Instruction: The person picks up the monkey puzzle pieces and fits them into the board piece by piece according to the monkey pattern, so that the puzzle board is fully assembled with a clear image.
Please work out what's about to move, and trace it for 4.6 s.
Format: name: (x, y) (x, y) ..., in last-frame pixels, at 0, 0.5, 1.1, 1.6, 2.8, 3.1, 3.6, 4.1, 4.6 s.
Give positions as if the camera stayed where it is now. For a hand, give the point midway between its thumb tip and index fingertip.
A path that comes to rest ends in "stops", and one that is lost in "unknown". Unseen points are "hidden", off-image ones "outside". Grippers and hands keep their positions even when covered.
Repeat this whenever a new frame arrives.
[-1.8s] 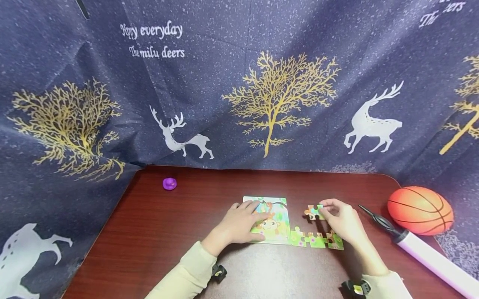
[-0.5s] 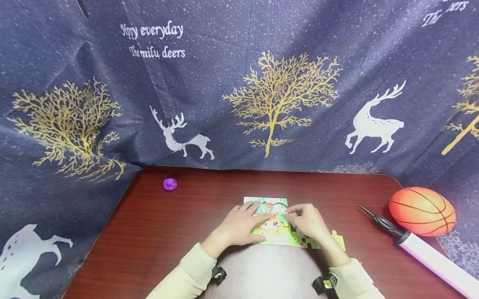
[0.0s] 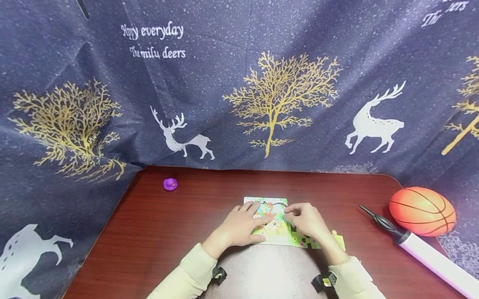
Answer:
green corner puzzle piece with flower: (297, 239) (297, 239) (297, 239) (299, 239) (297, 241) (293, 240) (271, 228) (255, 227) (251, 227)
left hand: (269, 228) (270, 229) (268, 227) (268, 225) (249, 228) (248, 229) (249, 228) stops
right hand: (284, 216) (286, 218) (302, 235) (304, 245) (303, 242) (297, 239) (274, 227) (258, 224) (256, 223)

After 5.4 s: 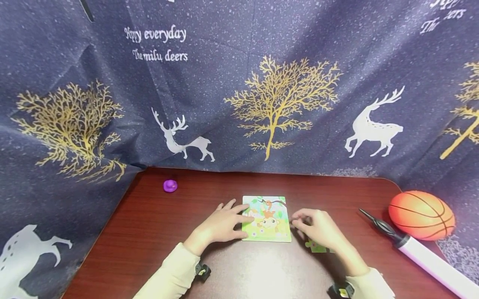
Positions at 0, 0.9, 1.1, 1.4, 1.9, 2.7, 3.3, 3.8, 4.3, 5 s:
green and orange edge puzzle piece: (316, 247) (316, 244) (316, 244) (316, 243) (310, 242) (276, 230) (266, 230) (266, 232) (266, 233) (266, 238)
left hand: (250, 228) (256, 222) (257, 220) (257, 220) (257, 220) (257, 219) (257, 219) (258, 218) (262, 220) (269, 219)
right hand: (292, 223) (319, 248) (319, 247) (318, 246) (314, 238) (283, 226) (270, 227) (272, 228) (274, 231) (312, 232)

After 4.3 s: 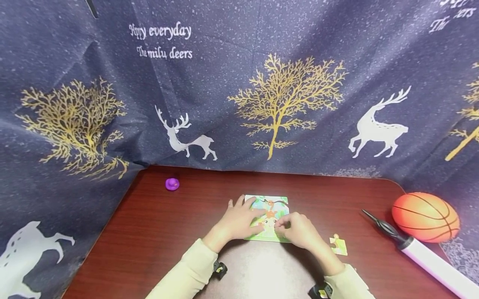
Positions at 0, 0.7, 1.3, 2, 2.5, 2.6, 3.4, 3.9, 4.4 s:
green and yellow corner puzzle piece: (338, 245) (338, 245) (339, 245) (338, 244) (330, 240) (327, 238) (287, 231) stops
left hand: (264, 220) (271, 219) (274, 222) stops
right hand: (276, 231) (314, 232) (343, 253) (342, 251) (335, 240) (332, 239) (290, 228) (285, 226) (284, 228)

